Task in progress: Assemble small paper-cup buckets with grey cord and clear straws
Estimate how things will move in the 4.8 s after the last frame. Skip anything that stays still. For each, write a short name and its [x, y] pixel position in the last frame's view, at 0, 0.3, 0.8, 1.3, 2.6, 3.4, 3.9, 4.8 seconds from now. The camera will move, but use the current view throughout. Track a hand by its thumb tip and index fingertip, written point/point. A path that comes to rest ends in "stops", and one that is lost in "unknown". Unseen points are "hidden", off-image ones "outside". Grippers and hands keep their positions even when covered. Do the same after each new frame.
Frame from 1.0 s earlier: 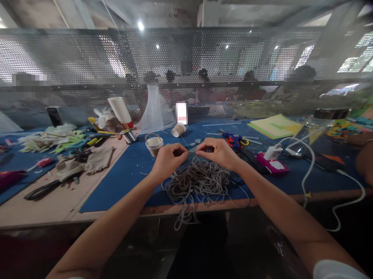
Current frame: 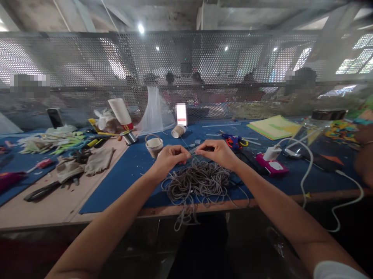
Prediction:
grey cord strand: [192, 153] [193, 153] [190, 151] [191, 151] [194, 148] [201, 145] [203, 142] [196, 145]
left hand: [191, 155]/[189, 158] [189, 159]/[190, 161] [186, 151]/[185, 154] [188, 152]/[186, 155] [189, 148]/[192, 152] [193, 146]/[196, 148] [196, 148]/[197, 147] [194, 147]/[194, 150]
right hand: [198, 152]/[197, 153] [198, 155]/[198, 155] [197, 153]/[195, 153] [197, 151]/[195, 151] [202, 142]/[200, 146] [212, 133]/[211, 137] [213, 131]/[214, 136] [200, 144]/[199, 145]

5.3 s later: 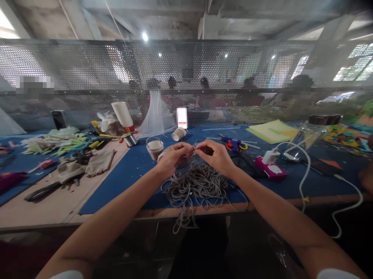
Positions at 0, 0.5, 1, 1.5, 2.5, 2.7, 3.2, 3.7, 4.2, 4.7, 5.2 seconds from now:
left hand: [193, 149]/[192, 151] [194, 149]/[192, 149] [195, 153]/[193, 154] [191, 149]/[189, 148] [191, 149]/[191, 148] [188, 146]/[188, 146] [182, 142]/[182, 142] [191, 149]/[189, 147] [191, 150]/[190, 148] [195, 153]/[192, 152] [193, 151]/[193, 150]
right hand: [197, 151]/[197, 151] [202, 143]/[202, 145] [202, 142]/[202, 145] [196, 152]/[196, 154] [202, 145]/[197, 143] [196, 152]/[191, 149] [197, 159]/[194, 161] [193, 154]/[192, 152] [190, 164]/[192, 162] [202, 144]/[202, 147] [205, 140]/[204, 144]

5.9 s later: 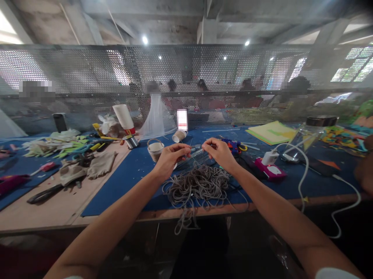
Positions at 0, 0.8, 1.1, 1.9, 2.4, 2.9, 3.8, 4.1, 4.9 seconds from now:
grey cord strand: [196, 147] [192, 155] [194, 157] [193, 156] [189, 151] [187, 148] stops
blue hot glue gun: [232, 144] [232, 144] [233, 144] [224, 126] [213, 126] [209, 134] [205, 143] stops
left hand: [190, 150]/[190, 149] [191, 150]/[190, 150] [191, 151]/[190, 151] [189, 149]/[188, 149] [186, 146]/[185, 146] stops
right hand: [204, 145]/[204, 148] [228, 135]/[227, 136] [234, 144]/[237, 145] [228, 130]/[229, 133] [216, 136]/[217, 137] [208, 145]/[206, 145] [204, 152]/[208, 149] stops

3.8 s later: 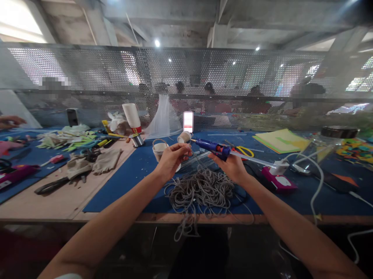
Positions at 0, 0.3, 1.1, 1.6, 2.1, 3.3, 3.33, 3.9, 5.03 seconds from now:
blue hot glue gun: [214, 148] [214, 148] [214, 148] [214, 149] [214, 149] [216, 148] [216, 148] [215, 149] [239, 139]
right hand: [210, 156]/[214, 153] [210, 156]/[214, 154] [210, 156]/[215, 155] [210, 157]/[213, 152] [210, 157]/[213, 154] [210, 155]/[215, 154] [210, 155]/[215, 154] [209, 156]/[213, 155] [233, 140]/[232, 148]

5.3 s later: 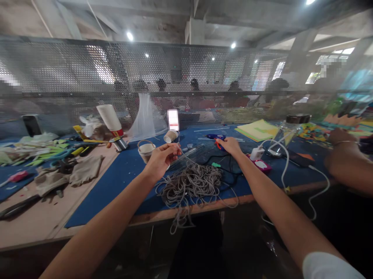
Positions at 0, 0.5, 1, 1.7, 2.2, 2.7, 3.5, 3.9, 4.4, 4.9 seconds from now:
left hand: [179, 147]/[179, 147] [179, 147]/[179, 149] [180, 147]/[180, 148] [180, 147]/[180, 148] [185, 152]/[185, 154] [184, 158]/[185, 158] [180, 147]/[179, 150] [188, 160]/[187, 162] [182, 154]/[182, 156] [182, 151]/[180, 155]
right hand: [217, 140]/[222, 147] [212, 140]/[215, 140] [184, 153]/[184, 154] [189, 152]/[191, 153] [193, 146]/[194, 149] [191, 148]/[192, 149] [193, 150]/[194, 152] [194, 149]/[195, 150] [191, 154]/[191, 155] [193, 153]/[194, 154]

